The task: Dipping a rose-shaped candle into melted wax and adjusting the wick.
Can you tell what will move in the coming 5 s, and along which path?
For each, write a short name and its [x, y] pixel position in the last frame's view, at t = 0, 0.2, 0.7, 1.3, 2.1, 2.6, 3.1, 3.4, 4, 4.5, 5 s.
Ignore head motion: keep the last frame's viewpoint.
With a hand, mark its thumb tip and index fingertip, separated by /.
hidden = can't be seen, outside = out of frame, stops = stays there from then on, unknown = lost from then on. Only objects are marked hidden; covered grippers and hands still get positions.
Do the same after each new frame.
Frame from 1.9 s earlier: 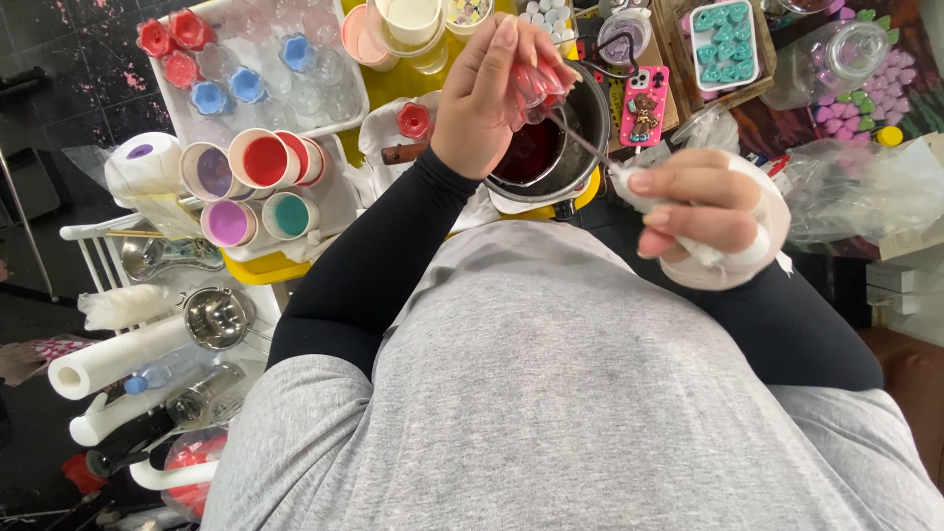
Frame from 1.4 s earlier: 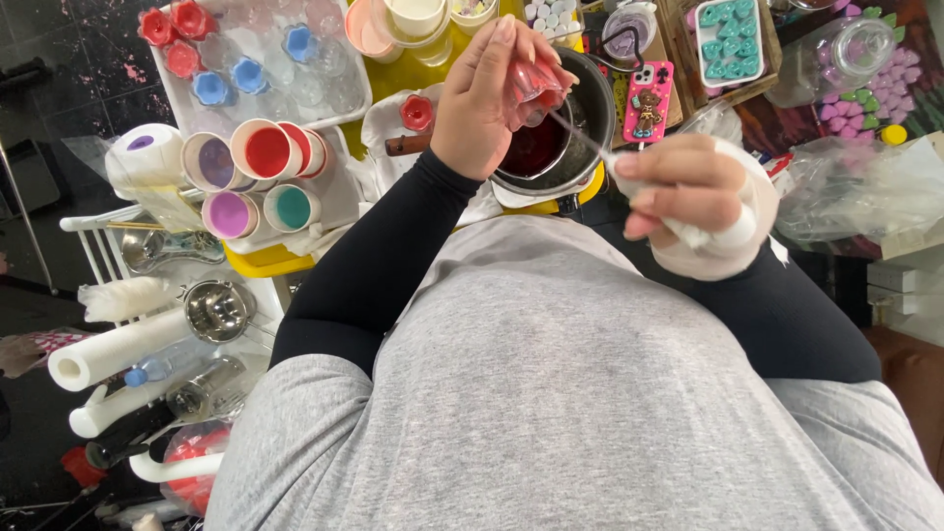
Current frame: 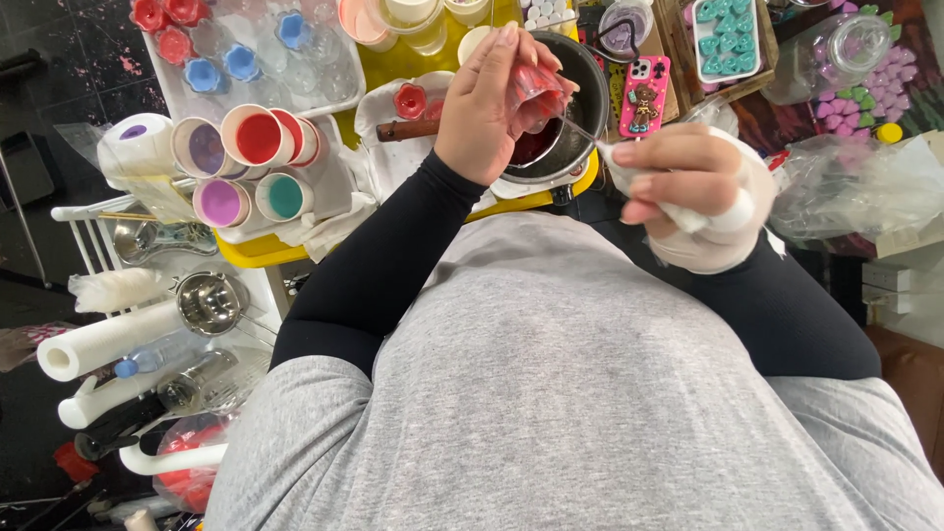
small clear cup with red wax: [535, 97] [534, 98] [533, 100] [532, 107] [530, 109] [528, 115] [533, 115] [531, 118] [529, 93] [531, 115] [541, 124]
metal spoon with white-wrapped handle: [611, 153] [600, 170] [607, 157] [593, 182] [613, 165] [577, 196] [580, 200] [575, 192] [660, 167] [584, 177] [570, 182]
left hand: [504, 35]/[527, 69] [500, 36]/[525, 67] [500, 38]/[527, 67] [503, 40]/[530, 76] [494, 34]/[530, 73] [502, 30]/[538, 80] [507, 33]/[542, 82] [505, 30]/[542, 78] [505, 51]/[531, 62] [496, 36]/[535, 81] [505, 34]/[550, 97]
right hand: [609, 205]/[648, 186] [592, 216]/[628, 196] [607, 200]/[639, 182] [589, 228]/[618, 213] [610, 212]/[649, 194] [587, 262]/[600, 240] [590, 263]/[603, 243] [571, 250]/[592, 230] [676, 222]/[717, 198] [572, 232]/[600, 215] [564, 243]/[584, 226]

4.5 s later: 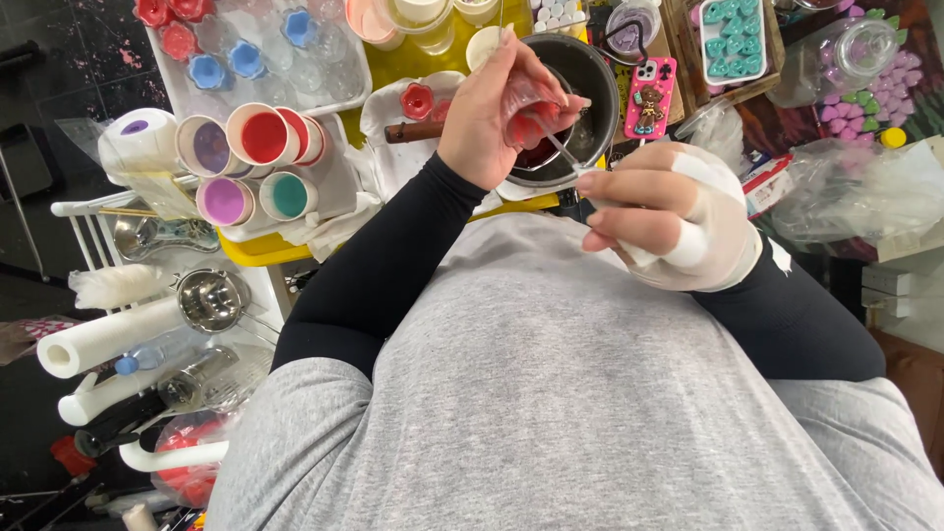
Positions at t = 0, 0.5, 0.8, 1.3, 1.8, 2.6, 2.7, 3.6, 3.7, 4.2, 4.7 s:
metal spoon with white-wrapped handle: [584, 176] [570, 180] [568, 185] [559, 182] [586, 208] [601, 207] [610, 191] [616, 183] [611, 173] [609, 188] [605, 162]
left hand: [496, 32]/[536, 78] [505, 30]/[550, 94] [502, 31]/[543, 94] [499, 27]/[537, 90] [504, 26]/[542, 88] [508, 29]/[548, 85] [502, 28]/[545, 81] [480, 34]/[530, 75] stops
right hand: [572, 231]/[601, 214] [564, 242]/[584, 225] [563, 250]/[582, 233] [560, 252]/[570, 228] [585, 271]/[607, 257] [597, 275]/[623, 252] [601, 258]/[638, 235] [624, 231]/[665, 212] [608, 219]/[648, 203] [616, 244]/[652, 220] [606, 205]/[641, 187]

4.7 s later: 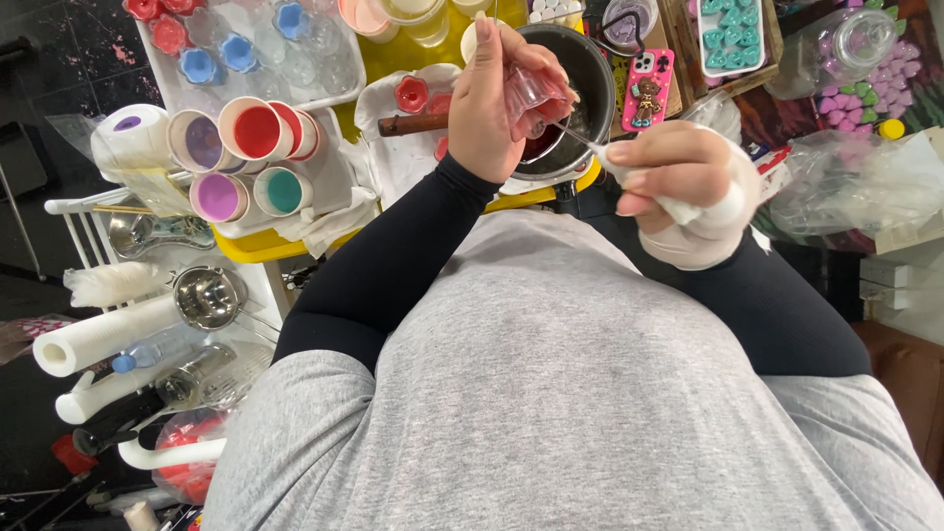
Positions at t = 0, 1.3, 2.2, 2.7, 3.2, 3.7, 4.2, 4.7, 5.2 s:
small clear cup with red wax: [535, 99] [524, 106] [527, 102] [532, 101] [541, 94] [562, 112] [563, 123] [561, 129] [530, 98]
metal spoon with white-wrapped handle: [605, 155] [607, 166] [620, 170] [617, 162] [642, 173] [642, 130] [638, 126] [637, 123] [703, 150]
left hand: [473, 28]/[524, 65] [466, 32]/[517, 71] [467, 30]/[518, 70] [471, 27]/[522, 67] [482, 21]/[534, 61] [560, 52]/[557, 83] [569, 63]/[565, 96] [571, 67]/[565, 102] [516, 60]/[537, 63]
right hand: [606, 198]/[641, 181] [624, 214]/[662, 190] [632, 217]/[669, 197] [627, 207]/[665, 190] [678, 175]/[707, 171] [681, 95]/[699, 97] [675, 79]/[689, 88] [675, 67]/[687, 82] [802, 104]/[794, 96]

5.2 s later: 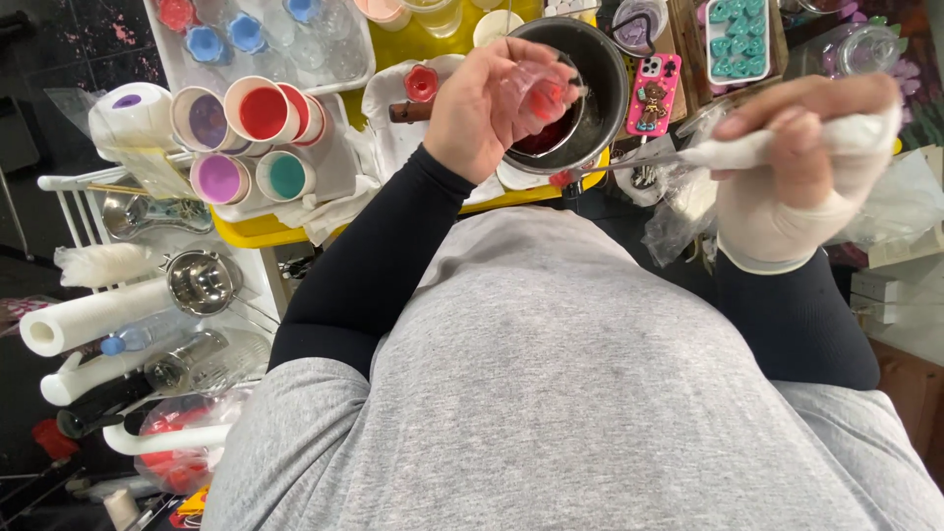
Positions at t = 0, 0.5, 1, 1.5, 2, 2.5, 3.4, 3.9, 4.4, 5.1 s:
small clear cup with red wax: [534, 96] [512, 100] [529, 121] [528, 126] [537, 128] [541, 125] [545, 112] [533, 106] stops
metal spoon with white-wrapped handle: [705, 155] [623, 186] [561, 186] [560, 205] [576, 205] [584, 211] [611, 168] [608, 189] [599, 164] [604, 171]
left hand: [522, 57]/[542, 61] [483, 29]/[532, 64] [506, 43]/[543, 88] [510, 47]/[542, 102] [525, 46]/[549, 103] [531, 46]/[555, 99] [515, 46]/[553, 86] [485, 43]/[530, 80] stops
right hand: [806, 113]/[798, 105] [638, 240]/[673, 224] [557, 234]/[573, 226] [559, 266]/[574, 248] [571, 269]/[592, 252] [579, 273]/[605, 257] [594, 212]/[638, 199] [617, 223]/[652, 212] [603, 200]/[637, 189] [609, 209]/[649, 196]

